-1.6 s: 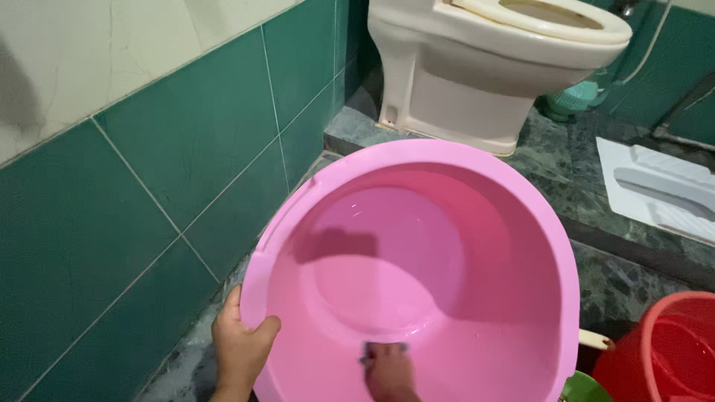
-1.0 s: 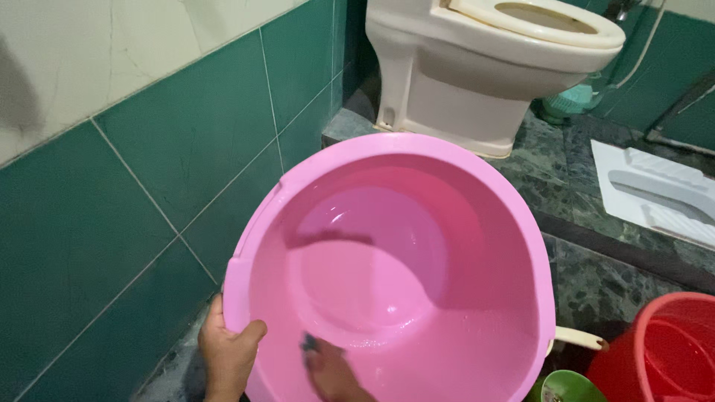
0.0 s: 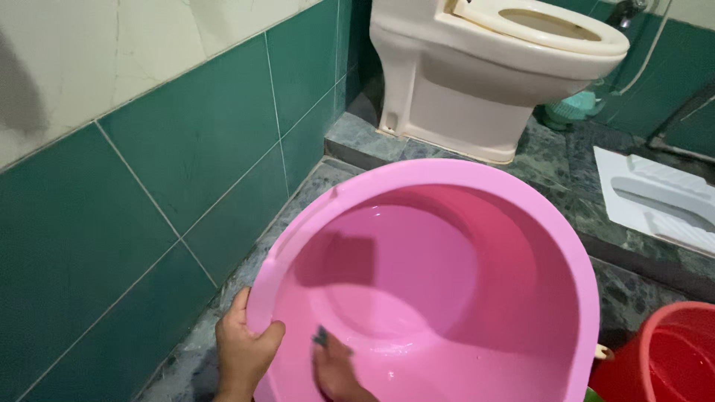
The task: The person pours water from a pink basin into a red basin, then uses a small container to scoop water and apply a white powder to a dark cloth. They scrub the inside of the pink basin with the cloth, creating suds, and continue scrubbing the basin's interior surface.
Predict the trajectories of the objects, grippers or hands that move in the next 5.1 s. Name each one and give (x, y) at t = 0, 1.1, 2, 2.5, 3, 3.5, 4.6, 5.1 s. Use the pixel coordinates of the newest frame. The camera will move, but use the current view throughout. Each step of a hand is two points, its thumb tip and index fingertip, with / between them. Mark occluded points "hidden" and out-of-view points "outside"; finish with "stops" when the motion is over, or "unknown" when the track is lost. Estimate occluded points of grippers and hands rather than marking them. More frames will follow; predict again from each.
pink plastic basin: (422, 296) (388, 294) (387, 263) (392, 250) (394, 243) (396, 241) (401, 241) (408, 253)
dark green scrubbing cloth: (322, 338) (368, 397) (292, 334) (309, 319) (383, 306) (391, 299) (297, 293) (302, 307)
left hand: (275, 319)/(267, 291) (275, 332)/(255, 318) (271, 303)/(252, 291) (281, 289)/(264, 274) (278, 286)/(262, 270) (281, 285)/(260, 268) (285, 281)/(266, 269) (286, 282)/(268, 275)
right hand: (315, 343)/(324, 330) outside/(352, 396) (296, 352)/(295, 323) (313, 333)/(317, 305) (367, 320)/(377, 303) (387, 310)/(396, 288) (301, 308)/(300, 292) (305, 325)/(303, 304)

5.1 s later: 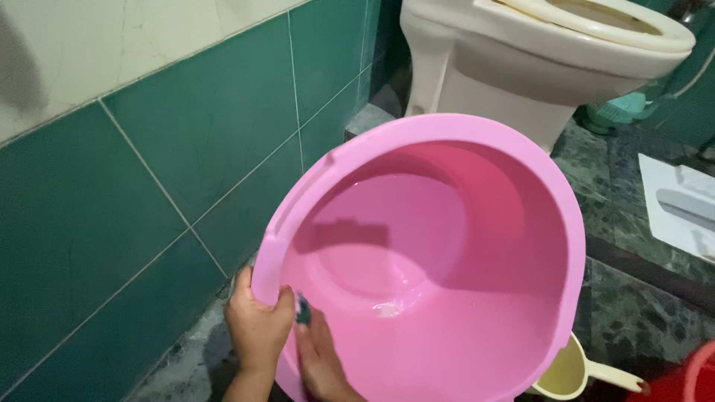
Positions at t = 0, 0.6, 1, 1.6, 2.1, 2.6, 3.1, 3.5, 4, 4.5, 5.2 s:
pink plastic basin: (418, 266) (399, 256) (407, 255) (391, 243) (407, 256) (393, 250) (395, 250) (405, 249) (409, 254) (410, 246) (397, 236)
dark green scrubbing cloth: (303, 309) (301, 332) (331, 353) (300, 316) (372, 339) (394, 345) (361, 359) (322, 351) (367, 361) (349, 352) (303, 327)
left hand: (285, 284)/(268, 274) (277, 282)/(260, 274) (299, 277)/(271, 258) (307, 293)/(284, 273) (290, 304)/(276, 283) (285, 302)/(270, 280) (286, 300)/(272, 277) (288, 298)/(273, 279) (294, 297)/(281, 276) (311, 291)/(280, 268) (298, 287)/(280, 277)
right hand: (304, 330)/(304, 307) (306, 355)/(319, 329) (351, 384)/(342, 342) (281, 352)/(305, 294) (343, 346)/(357, 325) (391, 353)/(397, 329) (371, 374)/(365, 355) (336, 371)/(331, 345) (375, 374)/(375, 353) outside/(352, 341) (288, 353)/(307, 294)

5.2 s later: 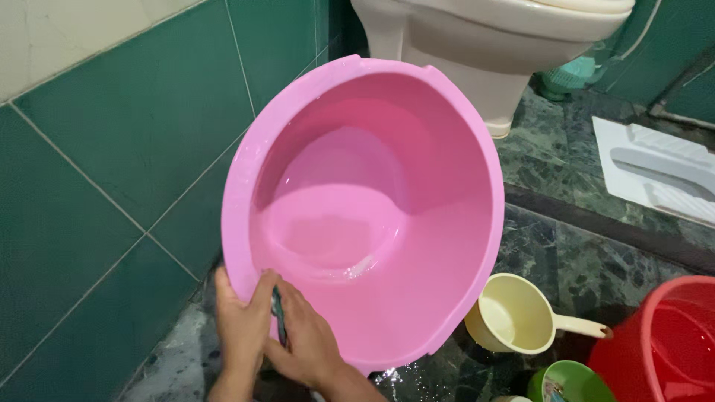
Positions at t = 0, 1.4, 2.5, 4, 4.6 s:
pink plastic basin: (363, 214) (365, 222) (372, 211) (390, 237) (394, 249)
dark green scrubbing cloth: (278, 314) (337, 331) (290, 314) (314, 302) (288, 283)
left hand: (270, 275)/(250, 268) (263, 291)/(239, 277) (267, 287)/(241, 274) (278, 279)/(249, 268) (270, 267)/(245, 247)
right hand: (265, 341)/(279, 281) (350, 349)/(343, 331) (293, 331)/(297, 304) (316, 310)/(320, 287) (290, 283)/(284, 280)

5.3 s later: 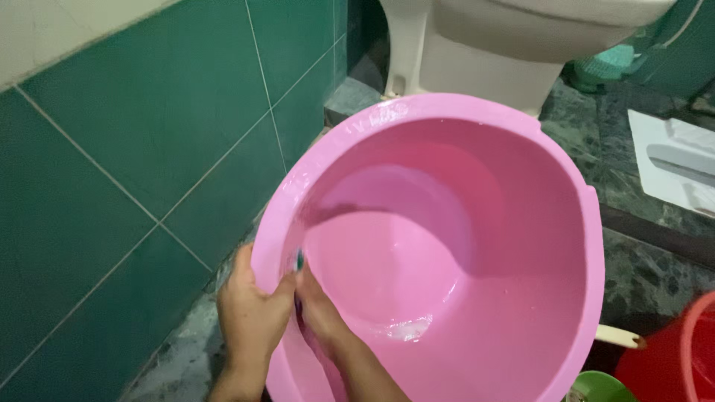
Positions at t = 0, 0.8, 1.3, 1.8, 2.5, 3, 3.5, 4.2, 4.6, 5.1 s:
pink plastic basin: (428, 259) (429, 264) (429, 265) (430, 263) (442, 267) (417, 246) (379, 229) (385, 228) (374, 212) (377, 218)
dark green scrubbing cloth: (299, 264) (302, 283) (304, 294) (389, 286) (340, 335) (289, 274) (301, 314) (289, 338) (338, 363) (298, 329)
left hand: (292, 269)/(271, 247) (289, 273)/(266, 250) (288, 273)/(265, 248) (288, 274)/(265, 249) (290, 275)/(267, 253) (284, 270)/(258, 258) (256, 274)/(229, 267) (255, 271)/(225, 261) (263, 263)/(214, 231) (289, 282)/(249, 257)
right hand: (303, 265)/(279, 268) (298, 299)/(307, 281) (308, 309)/(309, 299) (388, 297)/(391, 293) (347, 327)/(346, 327) (289, 297)/(291, 276) (299, 326)/(304, 303) (288, 363)/(301, 319) (326, 396)/(329, 337) (288, 345)/(294, 298)

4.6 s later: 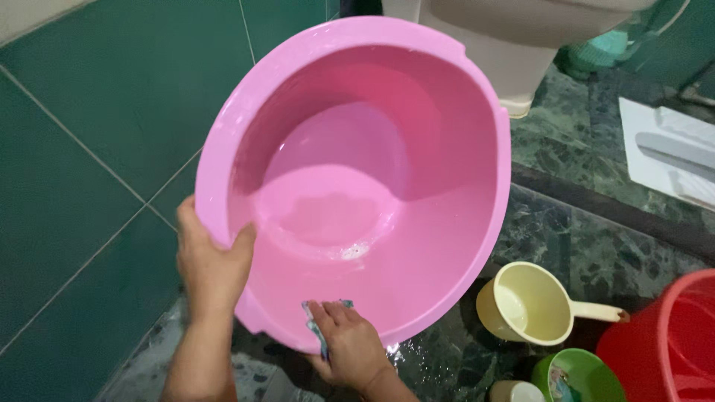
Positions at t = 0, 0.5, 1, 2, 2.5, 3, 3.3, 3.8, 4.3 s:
pink plastic basin: (354, 185) (356, 190) (380, 190) (387, 204) (383, 209) (396, 223) (390, 215) (374, 204) (388, 221)
dark green scrubbing cloth: (318, 325) (280, 290) (271, 250) (362, 288) (352, 306) (325, 319) (381, 321) (380, 333) (357, 316)
left hand: (247, 228)/(202, 197) (273, 247)/(235, 224) (279, 245)/(246, 214) (264, 247)/(236, 220) (265, 249)/(236, 222) (273, 248)/(246, 218) (266, 250)/(242, 224) (259, 253)/(234, 234) (267, 260)/(243, 237)
right hand: (307, 355)/(311, 302) (270, 302)/(278, 264) (274, 266)/(279, 240) (340, 299)/(347, 282) (337, 313)/(336, 298) (314, 330)/(316, 302) (353, 329)/(356, 309) (366, 352)/(363, 323) (347, 328)/(340, 307)

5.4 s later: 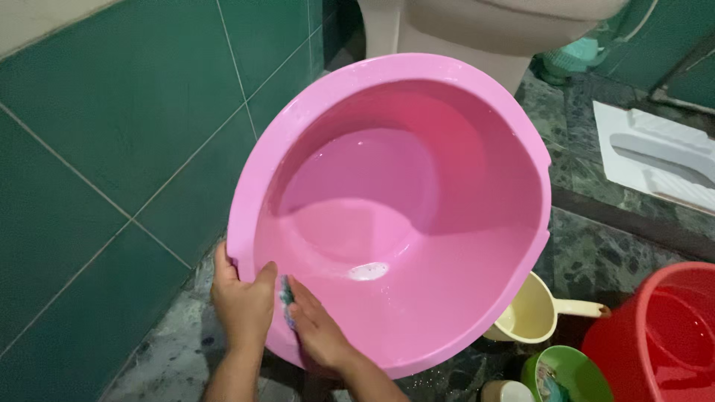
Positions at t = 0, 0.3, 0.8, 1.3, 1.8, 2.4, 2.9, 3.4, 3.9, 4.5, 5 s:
pink plastic basin: (389, 217) (392, 212) (402, 231) (409, 225) (412, 231) (411, 234) (417, 238) (412, 239) (405, 233) (425, 245) (413, 238)
dark green scrubbing cloth: (287, 300) (401, 291) (319, 292) (286, 248) (283, 231) (287, 249) (323, 271) (349, 282) (318, 299) (372, 295) (310, 282)
left hand: (270, 266)/(246, 243) (277, 274)/(252, 238) (269, 278)/(250, 234) (275, 274)/(261, 229) (274, 278)/(264, 230) (275, 277)/(265, 235) (276, 281)/(266, 232) (272, 286)/(261, 241) (276, 283)/(263, 237) (281, 285)/(276, 235) (276, 283)/(267, 239)
right hand: (294, 310)/(295, 284) (369, 305)/(374, 293) (314, 299)/(319, 279) (286, 255)/(287, 238) (284, 239)/(279, 227) (290, 253)/(291, 243) (309, 276)/(315, 260) (327, 293)/(343, 278) (326, 295)/(322, 289) (387, 290)/(388, 270) (307, 294)/(314, 279)

